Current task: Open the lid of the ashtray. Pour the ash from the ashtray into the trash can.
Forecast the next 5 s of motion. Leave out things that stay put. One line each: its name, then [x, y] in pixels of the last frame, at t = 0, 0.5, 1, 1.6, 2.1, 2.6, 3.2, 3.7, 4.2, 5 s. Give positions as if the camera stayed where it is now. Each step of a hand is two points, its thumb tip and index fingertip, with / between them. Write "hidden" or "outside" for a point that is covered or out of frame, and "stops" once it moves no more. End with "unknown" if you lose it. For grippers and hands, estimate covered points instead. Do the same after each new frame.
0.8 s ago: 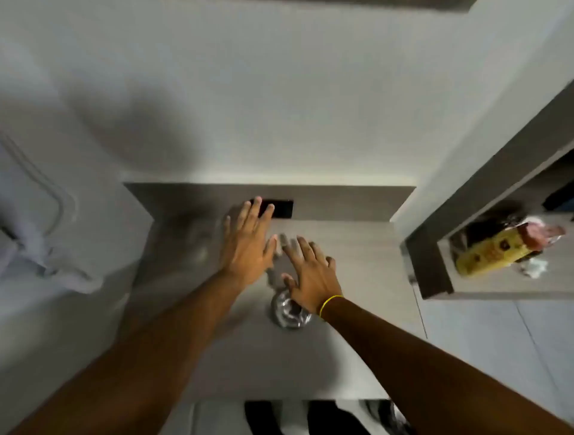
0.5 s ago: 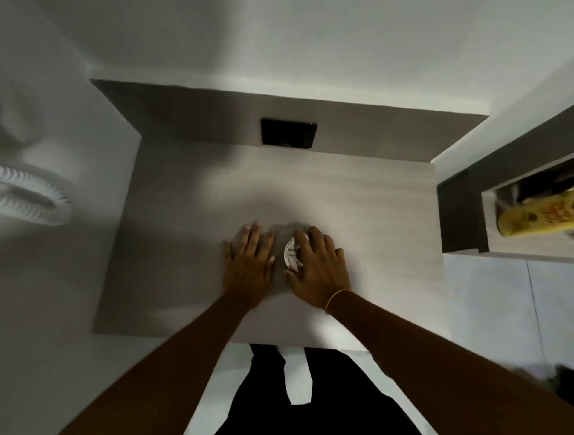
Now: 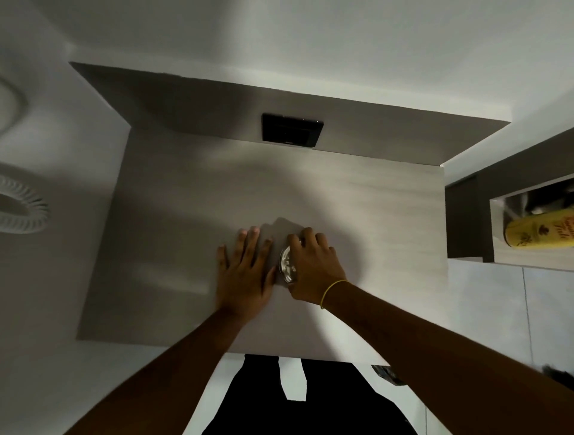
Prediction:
metal ashtray lid with center hole: [299, 265] [336, 256] [359, 262] [364, 263] stops
round metal ashtray bowl: hidden [301, 261] [301, 261] [304, 258] [450, 306] [494, 385] [425, 348] [417, 352] [415, 352] [435, 373]
left hand: [272, 268]/[265, 239] [273, 268]/[265, 240] [271, 268]/[265, 239] [272, 267]/[264, 238] [421, 326]/[431, 291] [439, 372]/[454, 352] [429, 365]/[440, 349] [429, 363]/[438, 348] [429, 364]/[437, 350] [431, 369]/[437, 352]
right hand: [289, 288]/[293, 245] [325, 278]/[335, 233] [345, 278]/[363, 241] [327, 257]/[320, 239] [461, 318]/[469, 299] [498, 406]/[517, 399] [426, 362]/[424, 333] [419, 360]/[416, 340] [418, 359]/[413, 345] [429, 387]/[437, 381]

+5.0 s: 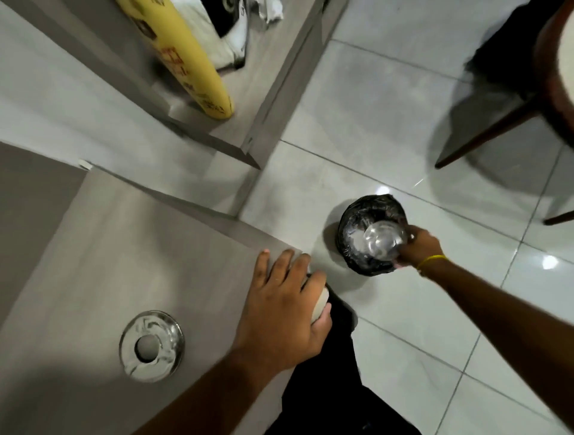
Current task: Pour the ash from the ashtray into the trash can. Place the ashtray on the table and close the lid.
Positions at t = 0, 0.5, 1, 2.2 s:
metal ashtray lid with center hole: [151, 346] [151, 346] [151, 346] [136, 370]
round metal ashtray bowl: [385, 240] [242, 315] outside outside
right hand: [394, 259]/[395, 242] [269, 304]/[241, 287] [102, 428]/[70, 411] outside/[80, 373]

